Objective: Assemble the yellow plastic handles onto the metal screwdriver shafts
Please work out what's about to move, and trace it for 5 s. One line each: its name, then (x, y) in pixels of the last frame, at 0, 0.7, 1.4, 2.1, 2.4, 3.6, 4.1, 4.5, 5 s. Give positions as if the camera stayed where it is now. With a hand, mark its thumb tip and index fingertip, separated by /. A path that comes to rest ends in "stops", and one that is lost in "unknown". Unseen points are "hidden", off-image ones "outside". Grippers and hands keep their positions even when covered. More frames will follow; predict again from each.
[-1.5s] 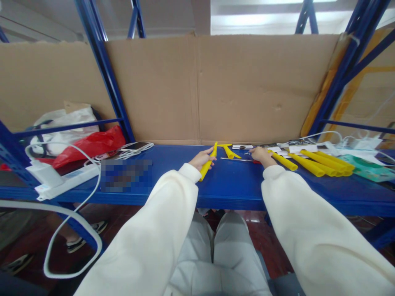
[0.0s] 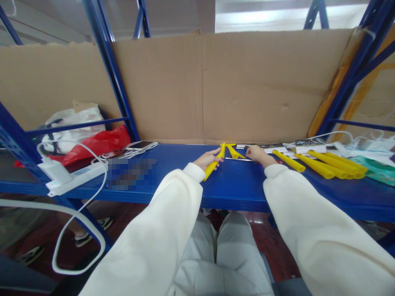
red-handled screwdriver: (249, 160) (249, 160) (249, 160) (249, 160) (249, 160) (249, 160) (253, 161) (251, 158) (249, 151)
right hand: (247, 155)/(245, 156) (250, 156)/(246, 157) (240, 147)/(239, 146) (226, 148)/(232, 147) (225, 147)/(231, 147) (239, 150)/(240, 148) (261, 165)/(263, 164) (259, 161)/(260, 159) (256, 155)/(257, 153)

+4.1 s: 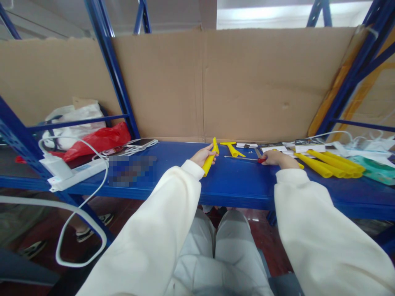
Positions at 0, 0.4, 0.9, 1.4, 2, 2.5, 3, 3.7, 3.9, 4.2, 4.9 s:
red-handled screwdriver: (252, 160) (250, 157) (248, 150) (248, 149) (248, 149) (247, 149) (244, 149) (240, 146) stops
left hand: (215, 153)/(214, 143) (214, 153)/(212, 143) (215, 153)/(214, 143) (215, 154)/(215, 144) (215, 155)/(215, 144) (214, 155)/(214, 144) (212, 154)/(210, 144) (210, 153)/(207, 144) stops
right hand: (260, 164)/(262, 163) (258, 160)/(259, 157) (255, 154)/(257, 151) (255, 154)/(256, 151) (255, 154)/(256, 151) (253, 153)/(253, 152) (250, 154)/(252, 152) (247, 150)/(251, 147) (248, 147)/(251, 147) (246, 150)/(253, 148) (248, 155)/(252, 149)

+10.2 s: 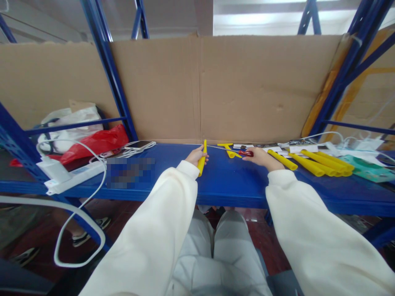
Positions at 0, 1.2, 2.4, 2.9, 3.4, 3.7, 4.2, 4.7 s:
red-handled screwdriver: (236, 152) (235, 152) (236, 151) (236, 151) (237, 152) (237, 157) (239, 159) (240, 160)

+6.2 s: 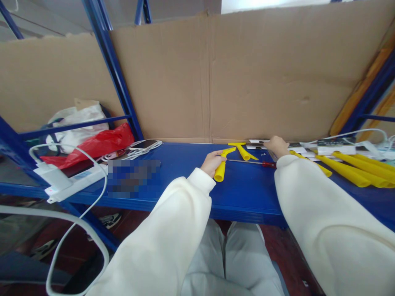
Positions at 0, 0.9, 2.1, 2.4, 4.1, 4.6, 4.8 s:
yellow plastic scraper handle: (222, 164) (220, 157) (207, 153) (206, 152) (228, 158) (236, 160) (239, 161)
black and white packaging card: (272, 144) (248, 140) (240, 140) (234, 148) (225, 154) (229, 150) (230, 149)
left hand: (227, 159)/(224, 151) (223, 152)/(221, 147) (204, 146)/(198, 143) (203, 148)/(197, 143) (221, 143)/(220, 142) (221, 141)/(223, 143) (216, 139)/(224, 142)
right hand: (264, 145)/(268, 142) (252, 142)/(255, 137) (244, 140)/(253, 147) (239, 147)/(248, 153) (234, 148)/(237, 156) (237, 145)/(239, 152) (239, 145)/(241, 149)

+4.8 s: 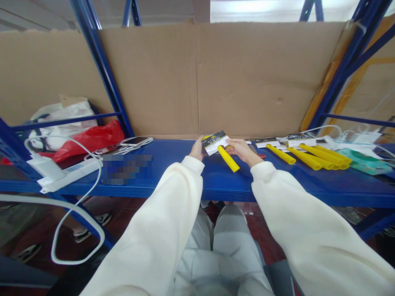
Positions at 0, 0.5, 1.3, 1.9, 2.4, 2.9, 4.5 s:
yellow plastic scraper handle: (223, 153) (224, 153) (231, 155) (229, 155) (230, 158) (230, 158) (286, 148)
black and white packaging card: (215, 143) (216, 144) (218, 143) (213, 143) (214, 149) (214, 146) (277, 140)
left hand: (203, 134)/(210, 137) (207, 140)/(206, 135) (216, 145)/(213, 142) (210, 144)/(208, 141) (210, 145)/(206, 140) (208, 139)/(205, 139) (207, 145)/(206, 139)
right hand: (222, 139)/(224, 143) (225, 141)/(225, 144) (228, 140)/(226, 142) (218, 152)/(220, 140) (217, 156)/(216, 153) (218, 154)/(214, 151) (276, 145)/(274, 144)

